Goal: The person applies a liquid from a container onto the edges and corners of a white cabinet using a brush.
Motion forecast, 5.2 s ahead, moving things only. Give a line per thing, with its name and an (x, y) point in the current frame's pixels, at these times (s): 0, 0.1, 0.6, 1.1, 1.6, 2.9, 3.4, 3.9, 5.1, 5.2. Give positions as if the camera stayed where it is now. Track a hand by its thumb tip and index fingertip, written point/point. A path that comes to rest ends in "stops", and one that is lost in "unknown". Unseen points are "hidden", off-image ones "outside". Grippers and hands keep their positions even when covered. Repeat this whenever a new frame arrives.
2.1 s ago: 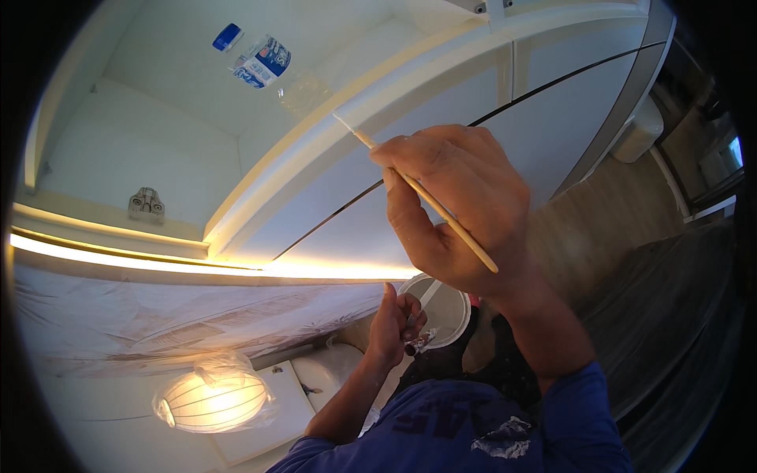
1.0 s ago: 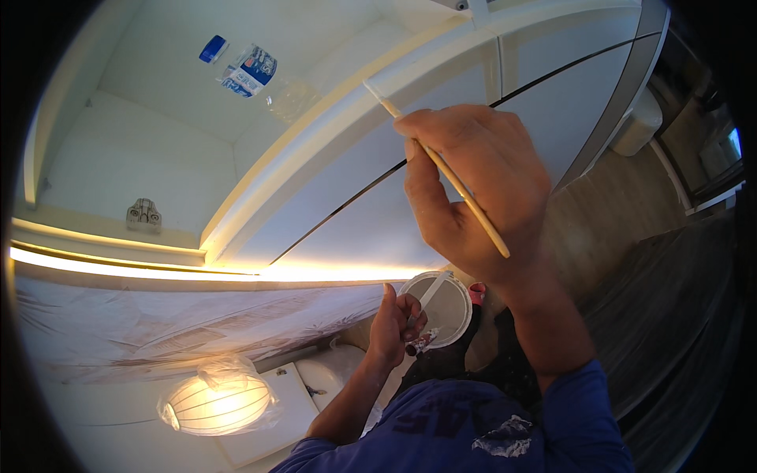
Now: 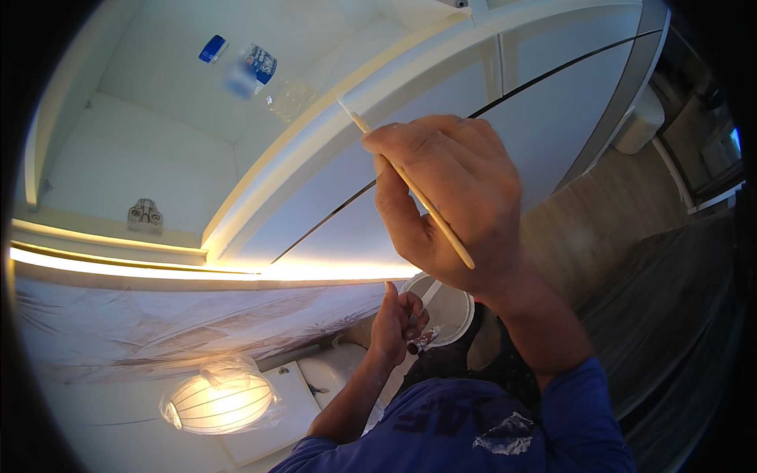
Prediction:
thin wooden paintbrush: (409, 182) (411, 184) (452, 161) (396, 195) (400, 191) (443, 156) (395, 191) (452, 156) (488, 317) (484, 313)
white paint bucket: (438, 310) (437, 310) (436, 309) (437, 312) (438, 312) (441, 308) (441, 315) (442, 307) (457, 305) (458, 306)
left hand: (382, 281)/(416, 310) (381, 281)/(416, 310) (381, 282)/(416, 311) (381, 283)/(415, 310) (382, 282)/(417, 309) (385, 281)/(419, 311) (385, 280)/(419, 309) (386, 281)/(420, 311) (409, 257)/(445, 306) (414, 254)/(451, 306)
right hand: (395, 163)/(383, 147) (392, 167)/(384, 147) (432, 143)/(428, 124) (379, 175)/(371, 155) (382, 175)/(371, 155) (423, 141)/(421, 120) (380, 175)/(377, 154) (430, 138)/(424, 119) (485, 318)/(485, 312) (484, 314)/(483, 308)

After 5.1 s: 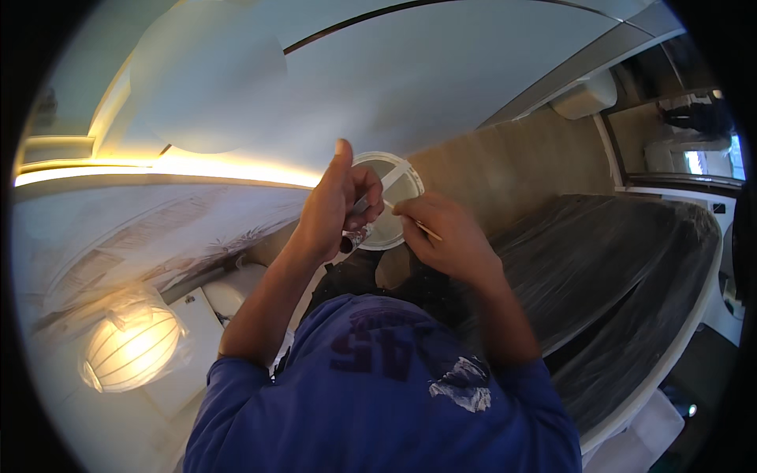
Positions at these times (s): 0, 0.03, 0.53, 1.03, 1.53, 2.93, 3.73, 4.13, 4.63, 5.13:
thin wooden paintbrush: (414, 222) (408, 218) (430, 212) (455, 205) (475, 208) (493, 1) outside outside outside outside
white paint bucket: (382, 201) (383, 201) (407, 194) (380, 182) (385, 179) (354, 219) (356, 204) stops
left hand: (328, 140)/(367, 202) (336, 136)/(374, 202) (403, 104)/(420, 193) (352, 92)/(387, 173) (333, 100)/(377, 173) (281, 176)/(322, 222) (283, 166)/(324, 211) (286, 167)/(326, 214) (284, 166)/(325, 212) (280, 171)/(321, 215)
right hand: (411, 222)/(410, 217) (408, 219)/(407, 213) (395, 200)/(395, 178) (453, 209)/(445, 199) (476, 213)/(471, 204) outside outside outside outside outside

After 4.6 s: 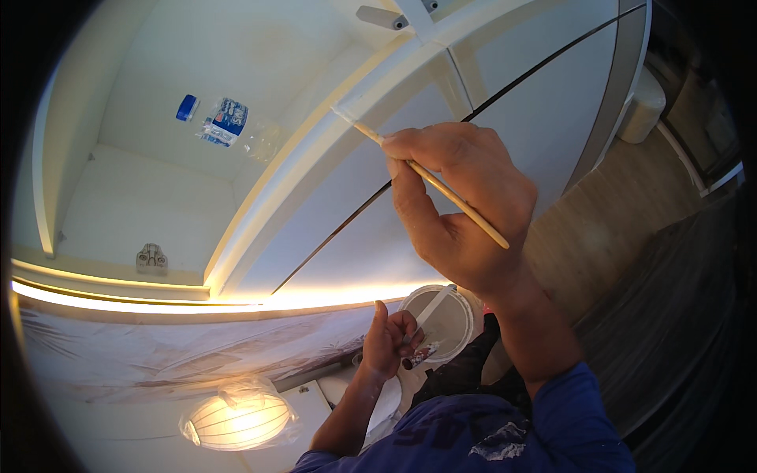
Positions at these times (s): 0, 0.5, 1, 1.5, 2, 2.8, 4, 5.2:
thin wooden paintbrush: (423, 173) (420, 176) (423, 168) (439, 163) (425, 171) (480, 121) (468, 136) (389, 209)
right hand: (406, 160)/(405, 154) (405, 162)/(397, 151) (405, 161)/(401, 153) (418, 155)/(410, 138) (406, 166)/(398, 152) (454, 120)/(458, 107) (440, 129)/(443, 118) (380, 187)/(367, 171)

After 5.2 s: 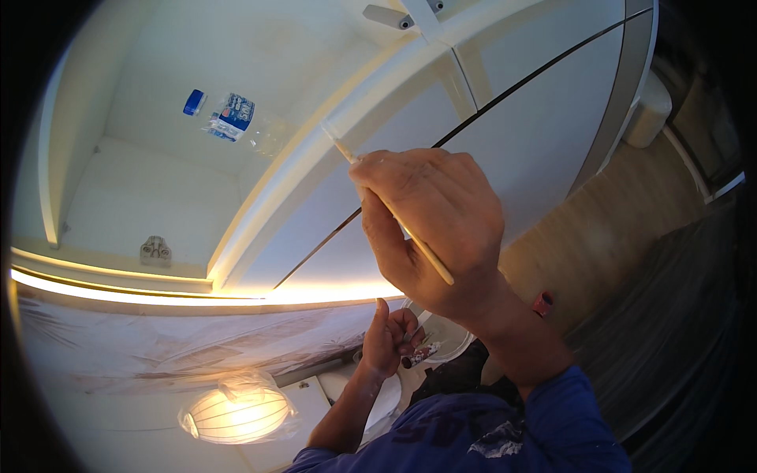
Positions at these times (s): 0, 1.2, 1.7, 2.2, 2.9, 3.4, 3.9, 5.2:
thin wooden paintbrush: (388, 206) hidden hidden (502, 315) (492, 317) (484, 319) (511, 324) (529, 243)
white paint bucket: (440, 331) (447, 334) (441, 328) (419, 330) (417, 335) (406, 329) (407, 324) (437, 310)
left hand: (372, 296)/(411, 330) (416, 263)/(459, 321) (422, 257)/(460, 317) (378, 256)/(429, 311) (380, 261)/(434, 317) (367, 260)/(421, 311) (360, 263)/(412, 310) (360, 274)/(401, 311)
right hand: (380, 184)/(366, 169) (472, 316)/(476, 302) (454, 311)/(457, 288) (497, 321)/(491, 313) (438, 312)/(437, 296) (478, 322)/(472, 315) (512, 331)/(508, 323) (541, 252)/(533, 238)

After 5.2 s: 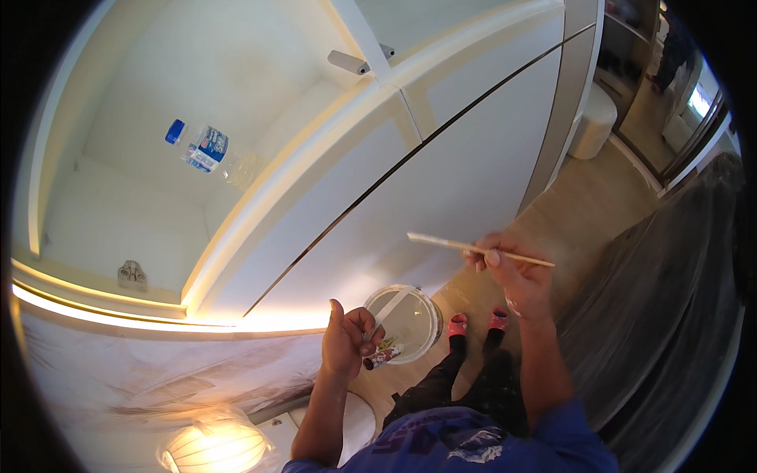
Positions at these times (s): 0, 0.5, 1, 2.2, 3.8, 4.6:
thin wooden paintbrush: (479, 250) (459, 140) (457, 129) (444, 138) (454, 130) (429, 149)
right hand: (491, 256)/(482, 245) (442, 136)/(445, 121) (438, 125)/(440, 112) (425, 132)/(427, 120) (430, 125)/(434, 114) (406, 142)/(408, 131)

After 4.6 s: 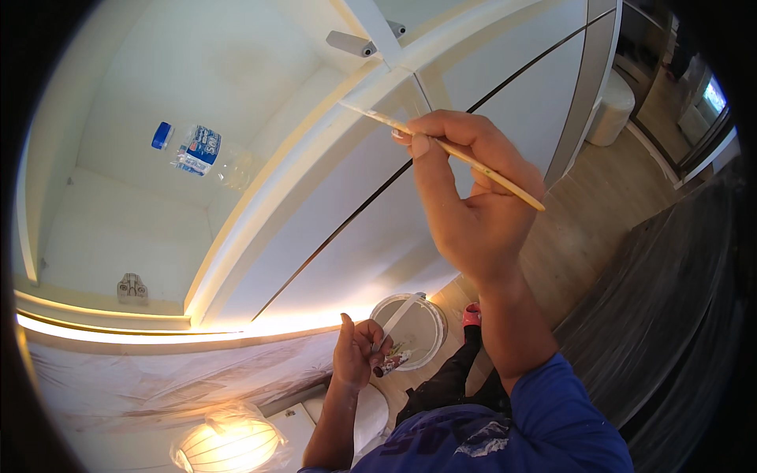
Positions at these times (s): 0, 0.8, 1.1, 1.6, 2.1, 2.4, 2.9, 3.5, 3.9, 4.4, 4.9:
thin wooden paintbrush: (447, 148) (452, 147) (410, 182) (454, 136) (430, 168) (427, 173) (455, 140) (474, 113) (468, 134) (447, 338) (428, 344)
white paint bucket: (408, 332) (408, 333) (408, 333) (408, 332) (409, 333) (410, 332) (410, 331) (410, 331) (411, 328) (447, 316) (448, 350)
left hand: (335, 313)/(377, 341) (334, 314)/(377, 342) (334, 314)/(378, 342) (335, 313)/(378, 341) (336, 313)/(379, 342) (338, 313)/(380, 341) (338, 312)/(381, 341) (337, 312)/(381, 342) (343, 309)/(386, 337) (417, 307)/(448, 322) (414, 320)/(441, 340)
right hand: (419, 139)/(422, 127) (427, 141)/(430, 128) (384, 174)/(386, 161) (429, 130)/(434, 119) (409, 152)/(406, 141) (409, 158)/(410, 146) (431, 134)/(432, 121) (446, 106)/(449, 95) (441, 128)/(445, 114) (446, 341)/(438, 331) (464, 235)/(448, 144)

